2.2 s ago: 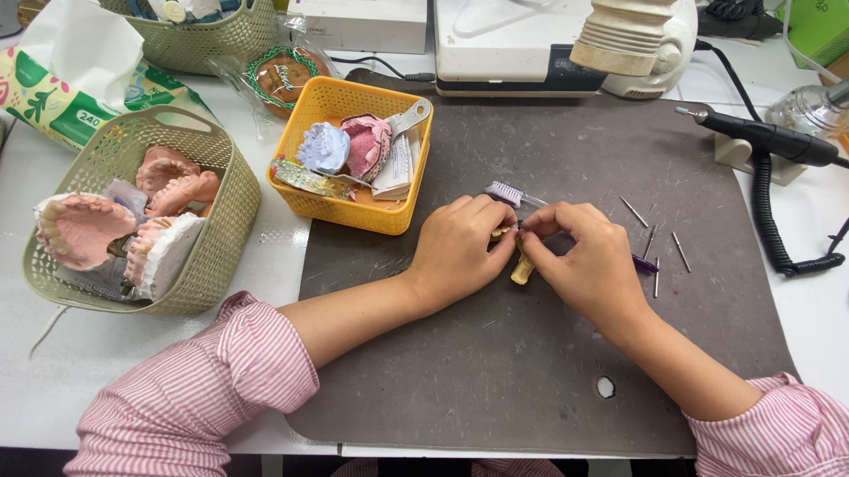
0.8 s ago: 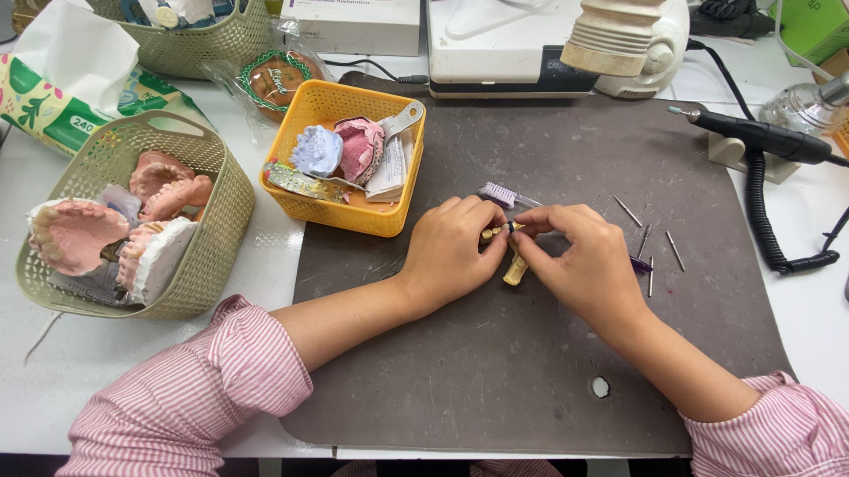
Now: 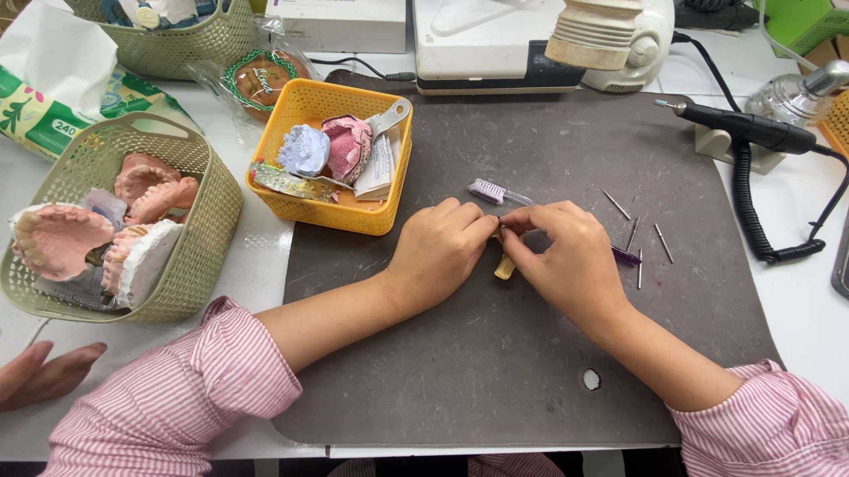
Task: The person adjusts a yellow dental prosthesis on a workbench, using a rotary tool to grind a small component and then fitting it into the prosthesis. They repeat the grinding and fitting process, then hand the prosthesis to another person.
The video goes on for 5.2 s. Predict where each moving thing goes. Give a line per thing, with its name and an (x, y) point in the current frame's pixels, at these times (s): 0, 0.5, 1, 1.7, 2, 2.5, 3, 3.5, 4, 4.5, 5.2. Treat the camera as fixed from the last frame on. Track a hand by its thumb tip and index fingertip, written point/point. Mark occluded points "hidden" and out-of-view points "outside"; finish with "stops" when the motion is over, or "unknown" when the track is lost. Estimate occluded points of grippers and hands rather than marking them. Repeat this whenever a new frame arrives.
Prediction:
yellow dental arch model: (504, 256) (503, 242) (507, 245) (507, 246) (506, 246) (506, 248) (506, 248) (507, 254) (505, 255) (503, 250) (499, 238)
left hand: (488, 238)/(489, 230) (490, 230)/(487, 213) (495, 229)/(488, 221) (494, 227)/(487, 219) (494, 228)/(488, 219) (495, 227)/(491, 218) (496, 228)/(493, 213) (493, 235)/(488, 232) (494, 230)/(491, 222) (493, 230)/(492, 217) (494, 230)/(493, 203)

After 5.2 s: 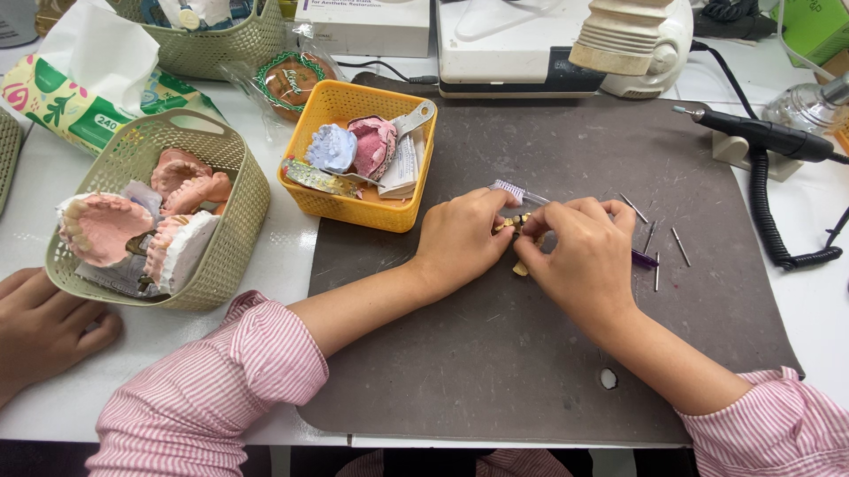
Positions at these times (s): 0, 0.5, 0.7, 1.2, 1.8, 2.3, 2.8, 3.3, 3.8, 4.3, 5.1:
yellow dental arch model: (517, 238) (531, 231) (533, 232) (534, 231) (534, 233) (535, 233) (538, 241) (540, 244) (534, 250) (541, 256) (532, 251)
small metal dental crown: (520, 220) (518, 218) (519, 218) (522, 216) (523, 216) (524, 216) hidden hidden hidden hidden (543, 234)
left hand: (512, 230)/(512, 204) (513, 229)/(508, 220) (514, 228)/(509, 219) (517, 227)/(510, 217) (521, 226)/(511, 216) (523, 223)/(515, 215) (526, 228)/(522, 219) (530, 232)/(530, 220) (529, 234)/(527, 226) (529, 241)/(525, 235) (531, 241)/(536, 233)
right hand: (521, 235)/(534, 233) (522, 229)/(534, 218) (524, 227)/(534, 216) (524, 231)/(534, 226) (578, 201)/(581, 185) (542, 233)/(550, 218) (544, 237)/(551, 222) (547, 241)/(554, 222) (543, 247)/(533, 232) (548, 251)/(541, 228) (655, 162)/(647, 173)

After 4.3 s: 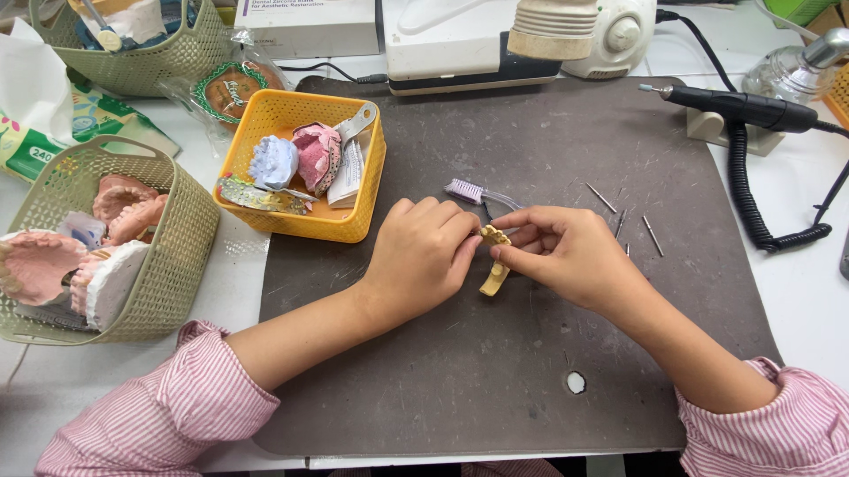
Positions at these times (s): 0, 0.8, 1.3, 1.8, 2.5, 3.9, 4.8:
yellow dental arch model: (497, 254) (487, 250) (482, 224) stops
small metal dental crown: hidden (493, 233) (513, 282) (509, 288) (499, 270) (482, 236) (479, 236)
black rotary handpiece: (740, 107) (740, 107) (734, 106) (731, 108) outside (617, 280) (588, 309)
left hand: (477, 242)/(473, 236) (480, 241)/(486, 233) (505, 287)/(505, 283) (504, 291)/(506, 287) (490, 266)/(497, 264) (470, 240)/(482, 235) (466, 234)/(480, 232)
right hand: (499, 251)/(495, 226) (608, 147)/(603, 159) (756, 90)/(733, 135) (744, 84)/(743, 111) outside/(842, 72) (527, 251)/(529, 226) (499, 260)/(506, 233)

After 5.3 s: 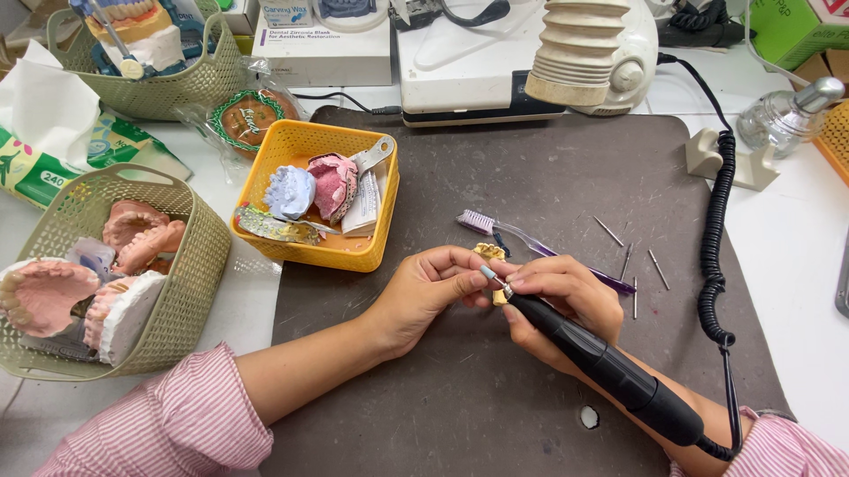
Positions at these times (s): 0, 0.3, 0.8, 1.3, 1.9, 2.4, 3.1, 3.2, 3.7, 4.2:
black rotary handpiece: (604, 364) (602, 363) (603, 371) (603, 374) (603, 372) (607, 374) (606, 380) (606, 380) (603, 385) (606, 379)

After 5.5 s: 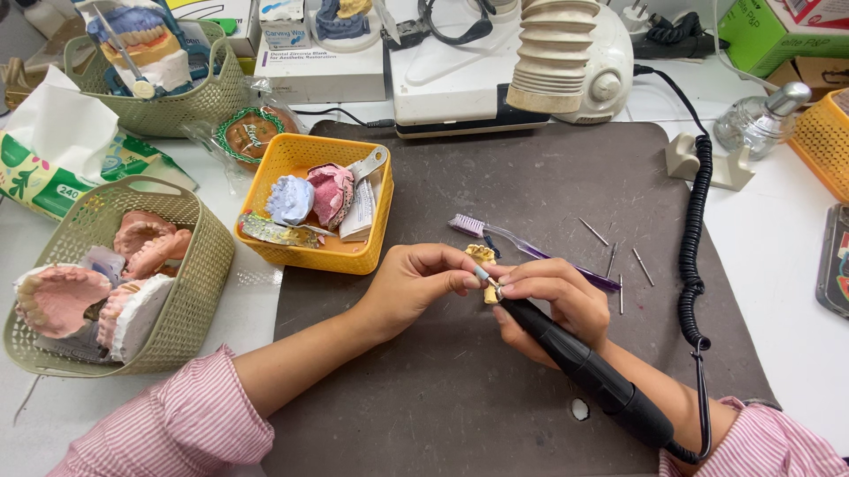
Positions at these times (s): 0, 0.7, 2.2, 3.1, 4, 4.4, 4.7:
yellow dental arch model: (486, 260) (486, 260) (481, 269) (484, 270) (599, 342) (572, 342) (571, 337)
small metal dental crown: (480, 280) (479, 261) (468, 256) (466, 262) hidden hidden hidden
black rotary handpiece: (585, 367) (781, 167) (742, 149) stops
left hand: (470, 278)/(479, 274) (467, 263)/(475, 256) (469, 261)/(463, 254) (463, 276)/(468, 254) (555, 352)/(596, 304) (541, 386)/(581, 303) (555, 380)/(589, 308)
right hand: (498, 301)/(508, 282) (722, 126)/(700, 153) (590, 172)/(579, 198) (532, 228)/(548, 247) (645, 335)/(626, 321) (617, 344)/(601, 330) (628, 347)/(596, 314)

